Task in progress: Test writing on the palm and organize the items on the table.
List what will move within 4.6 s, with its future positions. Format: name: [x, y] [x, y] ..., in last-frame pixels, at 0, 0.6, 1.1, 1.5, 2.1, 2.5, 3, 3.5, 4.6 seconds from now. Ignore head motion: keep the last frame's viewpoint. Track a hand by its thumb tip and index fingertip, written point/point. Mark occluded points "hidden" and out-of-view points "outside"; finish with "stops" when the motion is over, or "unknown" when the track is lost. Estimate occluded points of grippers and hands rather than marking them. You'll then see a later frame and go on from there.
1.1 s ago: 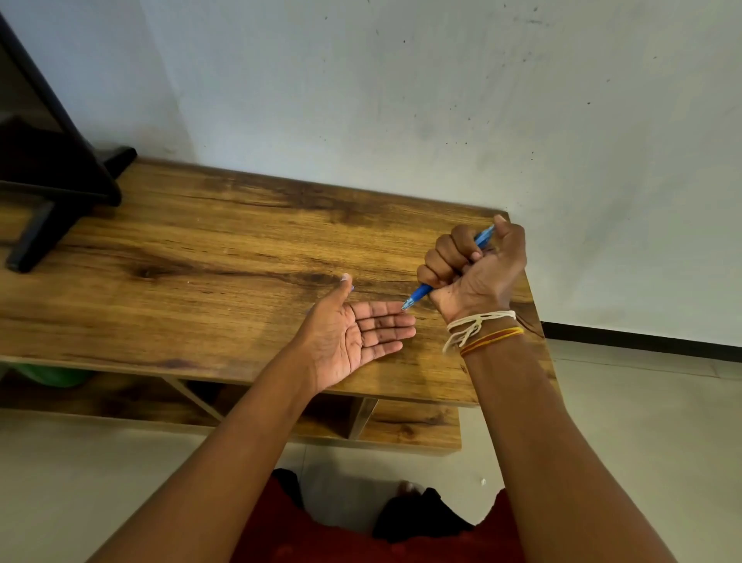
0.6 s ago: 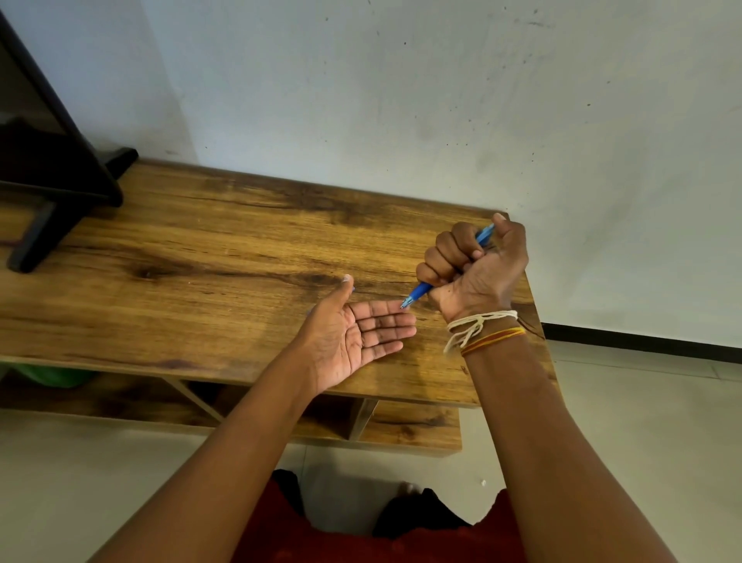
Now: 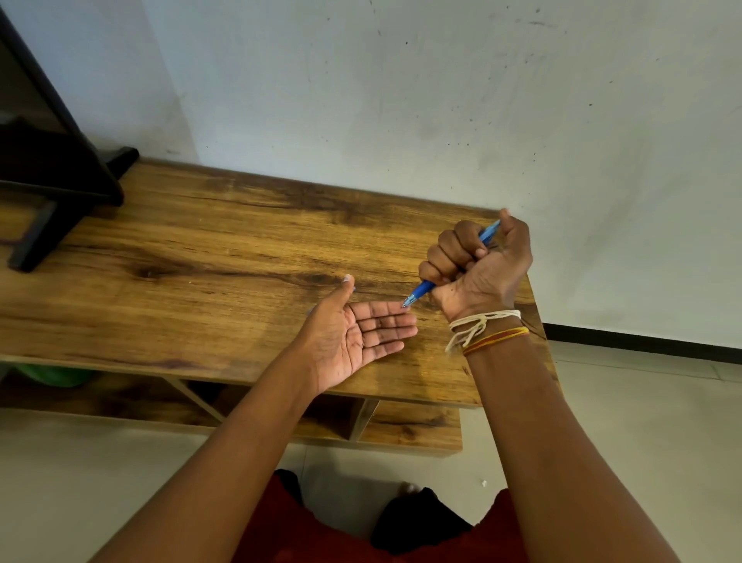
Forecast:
blue mechanical pencil: [452, 263] [457, 267] [460, 267] [459, 269] [457, 268] [453, 259] [423, 251] [411, 261] [408, 252]
small purple pencil lead case with blue cap: hidden hidden hidden hidden [356, 289] [352, 291] [348, 293] [343, 294] [391, 279]
left hand: [352, 277]/[408, 315] [356, 277]/[411, 315] [358, 277]/[412, 314] [357, 278]/[411, 313] [356, 273]/[414, 308] [362, 275]/[409, 303] [370, 286]/[384, 289] [337, 289]/[326, 280] [383, 290]/[380, 280]
right hand: [497, 214]/[481, 258] [504, 223]/[489, 262] [508, 223]/[493, 261] [509, 226]/[493, 264] [506, 231]/[480, 250] [477, 224]/[466, 228] [430, 257]/[429, 255] [409, 271]/[428, 269] [406, 263]/[405, 257]

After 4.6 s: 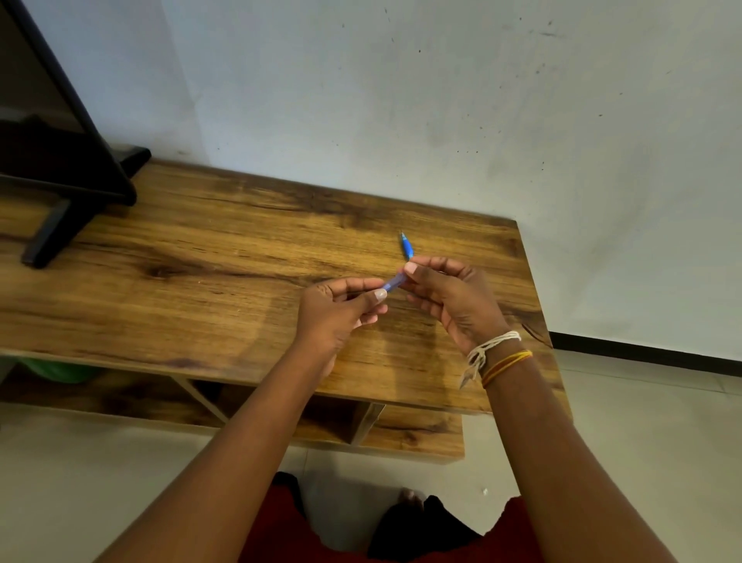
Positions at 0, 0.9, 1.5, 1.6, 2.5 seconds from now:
small purple pencil lead case with blue cap: [392, 284] [382, 278] [361, 269] [364, 267] [364, 262]
left hand: [384, 295]/[381, 284] [376, 288]/[373, 278] [360, 285]/[354, 276] [363, 281]/[357, 274] [366, 278]/[349, 264]
right hand: [408, 268]/[407, 262] [393, 264]/[394, 266] [416, 285]/[430, 276] [417, 284]/[422, 281] [405, 280]/[409, 283]

